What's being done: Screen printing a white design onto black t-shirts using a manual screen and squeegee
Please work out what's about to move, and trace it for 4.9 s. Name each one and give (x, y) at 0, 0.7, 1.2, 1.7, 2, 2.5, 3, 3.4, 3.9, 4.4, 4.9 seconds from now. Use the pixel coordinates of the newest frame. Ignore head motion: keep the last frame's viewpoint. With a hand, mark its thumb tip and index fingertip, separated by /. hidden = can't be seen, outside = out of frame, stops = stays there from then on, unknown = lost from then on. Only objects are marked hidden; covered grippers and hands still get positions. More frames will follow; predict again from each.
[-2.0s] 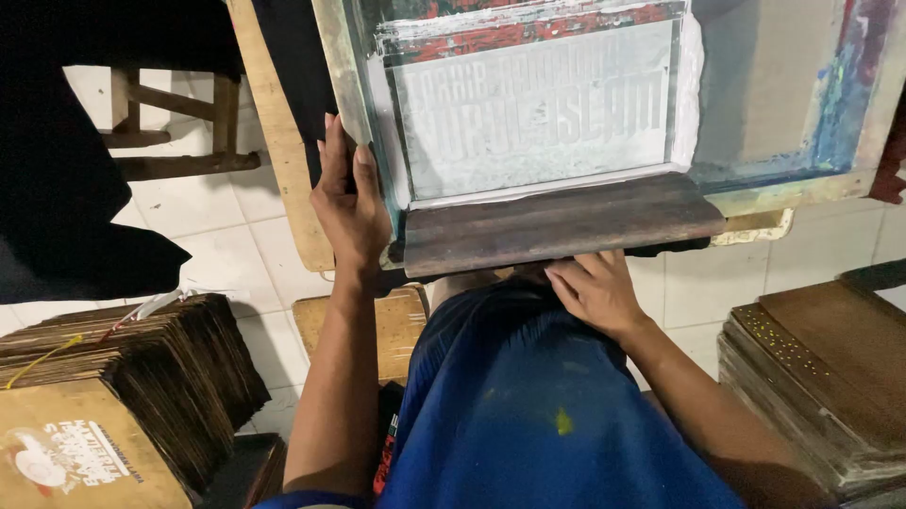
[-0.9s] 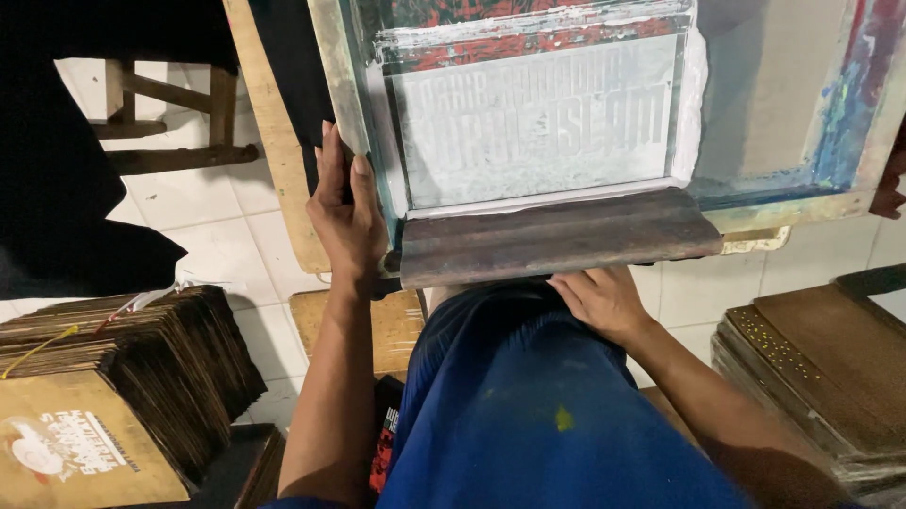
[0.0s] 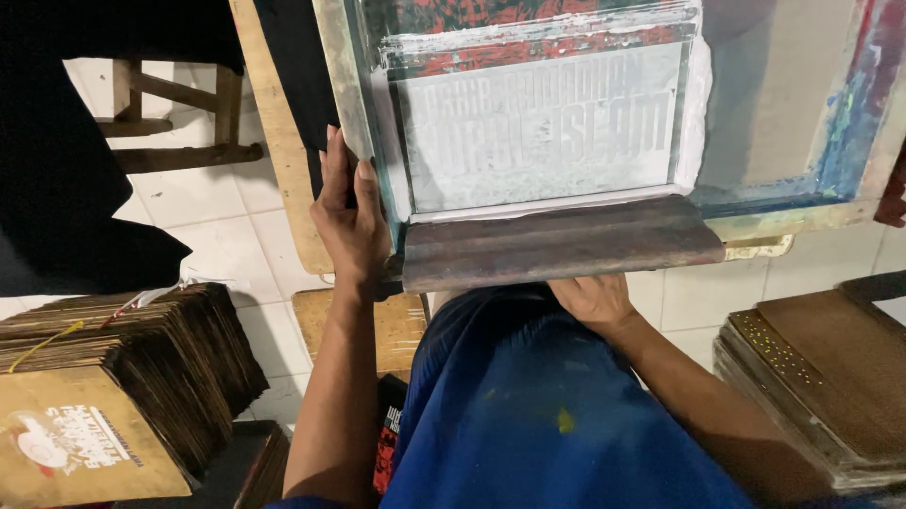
right hand: (535, 268)/(536, 260) (554, 273)/(551, 268) (555, 276)/(547, 275) (559, 275)/(546, 270) (559, 275)/(545, 269) (559, 275)/(546, 269) (557, 276)/(543, 269) (543, 276)/(533, 276) (524, 282)/(506, 282) (514, 282)/(498, 278) (513, 282)/(499, 278)

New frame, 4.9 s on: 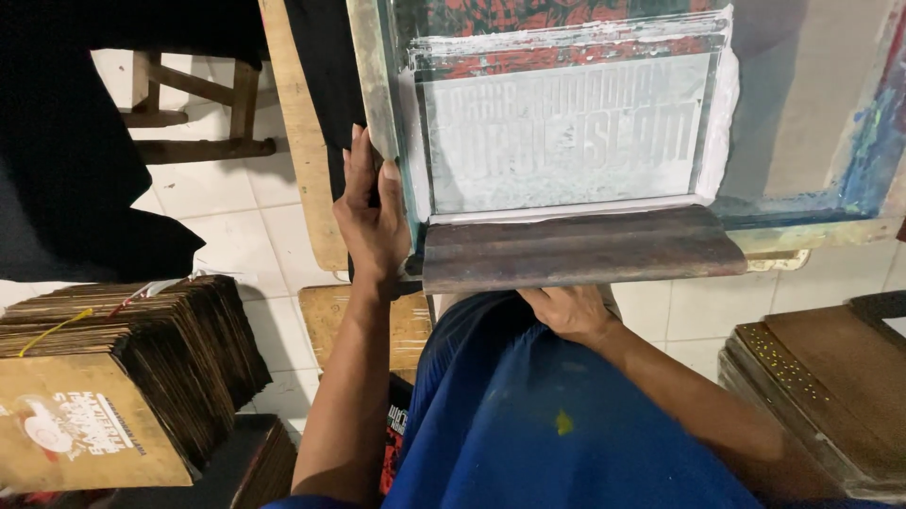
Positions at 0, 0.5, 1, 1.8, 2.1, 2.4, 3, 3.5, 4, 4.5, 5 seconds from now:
wooden screen printing frame: (644, 85) (646, 82) (646, 83) (628, 68) (624, 64) (623, 59) (625, 32) (606, 53) (606, 57) (623, 76) (653, 55)
dark wooden squeegee: (580, 250) (580, 250) (580, 250) (591, 194) (601, 216) (593, 118) (606, 78) (594, 215) (608, 106) (602, 213) (635, 255)
right hand: (528, 285)/(514, 281) (522, 291)/(509, 277) (525, 294)/(509, 275) (575, 213)/(572, 185) (581, 234)/(579, 211) (582, 140)/(574, 106) (610, 106)/(562, 62) (587, 228)/(561, 205) (593, 111)/(569, 95) (584, 215)/(564, 207) (710, 220)/(742, 167)

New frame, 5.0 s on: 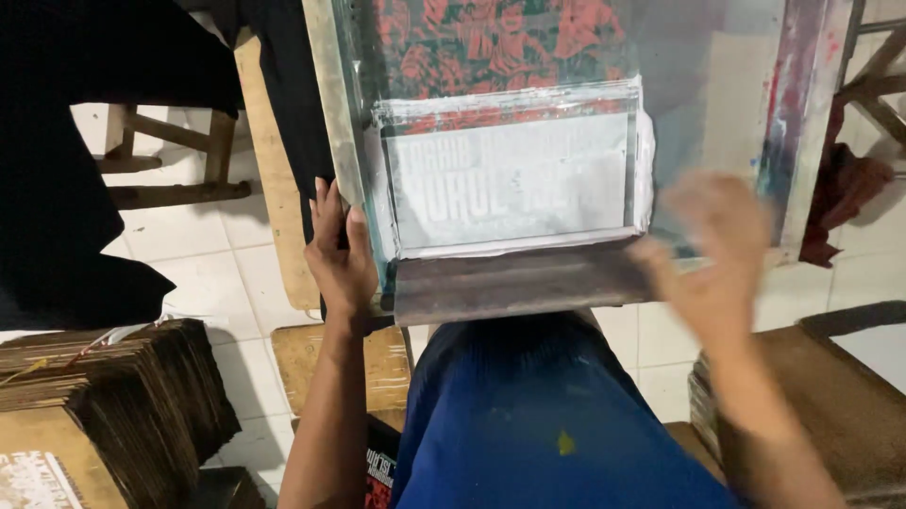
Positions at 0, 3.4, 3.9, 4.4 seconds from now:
wooden screen printing frame: (578, 113) (666, 89) (621, 95) (621, 93)
left hand: (354, 212)/(340, 180) (421, 214)/(399, 177) (403, 208)/(383, 177) (405, 210)/(382, 176)
right hand: (634, 249)/(657, 203) (882, 160)/(861, 171) (832, 150)/(822, 161) (829, 139)/(807, 150)

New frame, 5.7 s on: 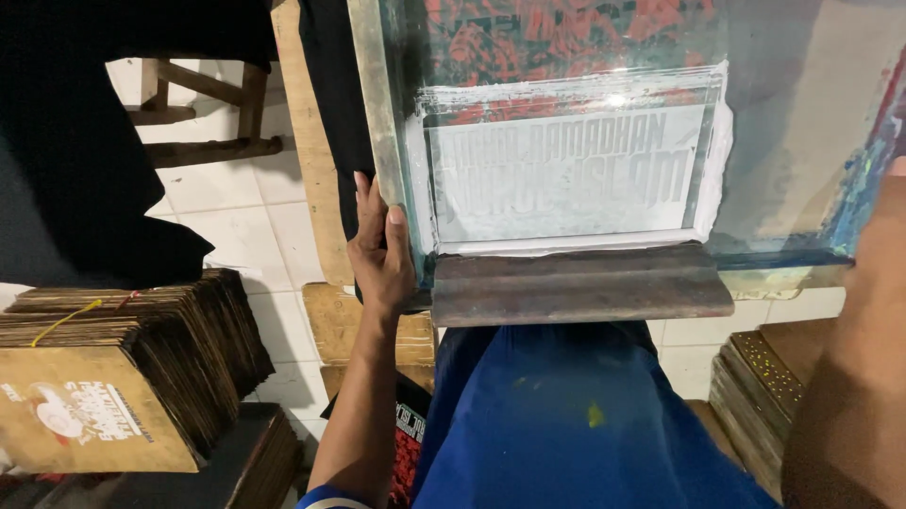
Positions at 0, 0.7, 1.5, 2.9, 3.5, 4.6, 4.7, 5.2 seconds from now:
right hand: (899, 162)/(855, 173) outside/(905, 221) (772, 249)/(769, 243) (775, 248)/(767, 246) (770, 256)/(770, 267) (772, 254)/(769, 254) (773, 255)/(769, 256) (776, 248)/(765, 250)

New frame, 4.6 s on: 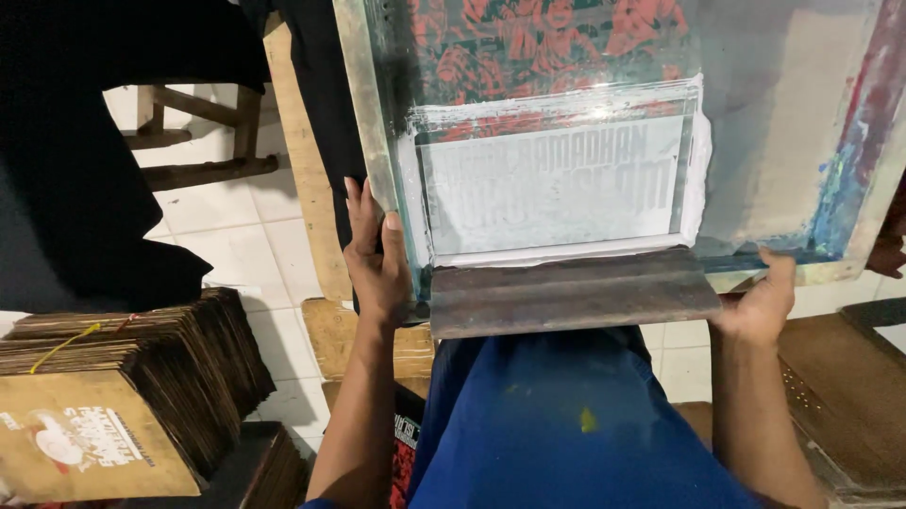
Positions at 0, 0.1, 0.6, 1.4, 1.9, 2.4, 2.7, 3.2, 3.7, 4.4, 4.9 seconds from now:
wooden screen printing frame: (626, 113) (628, 114) (630, 112) (623, 108) (618, 123) (617, 157) (616, 160) (612, 161) (615, 154) stops
right hand: (760, 255)/(757, 255) (761, 255)/(757, 256) (764, 248)/(754, 251) (755, 255)/(752, 257) (790, 261)/(777, 263) (528, 317)/(530, 306) (533, 307)/(533, 303) (512, 309)/(512, 309) (519, 330)/(514, 320) (510, 320)/(519, 312) (515, 320)/(524, 315)

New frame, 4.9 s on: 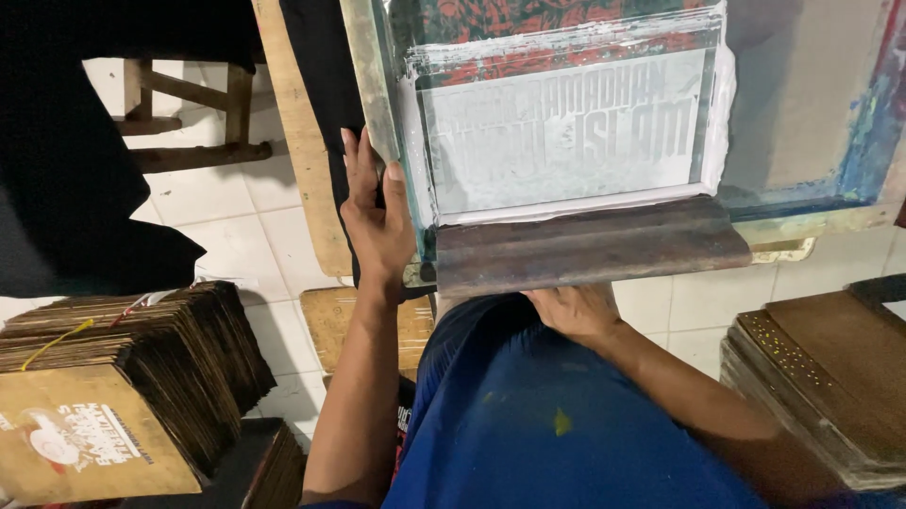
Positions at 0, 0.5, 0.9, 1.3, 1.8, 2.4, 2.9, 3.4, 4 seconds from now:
wooden screen printing frame: (641, 82) (638, 82) (623, 68) (620, 54) (622, 42) (614, 44) (600, 49) (619, 40) (637, 56)
dark wooden squeegee: (589, 246) (589, 246) (599, 182) (599, 189) (581, 137) (588, 201) (590, 125) (595, 47) (580, 218)
right hand: (525, 288)/(534, 283) (545, 342)/(550, 309) (577, 201)/(573, 176) (576, 202)/(569, 173) (572, 138)/(552, 126) (574, 205)/(551, 189) (597, 149)/(553, 112) (578, 84)/(566, 62) (576, 215)/(558, 209)

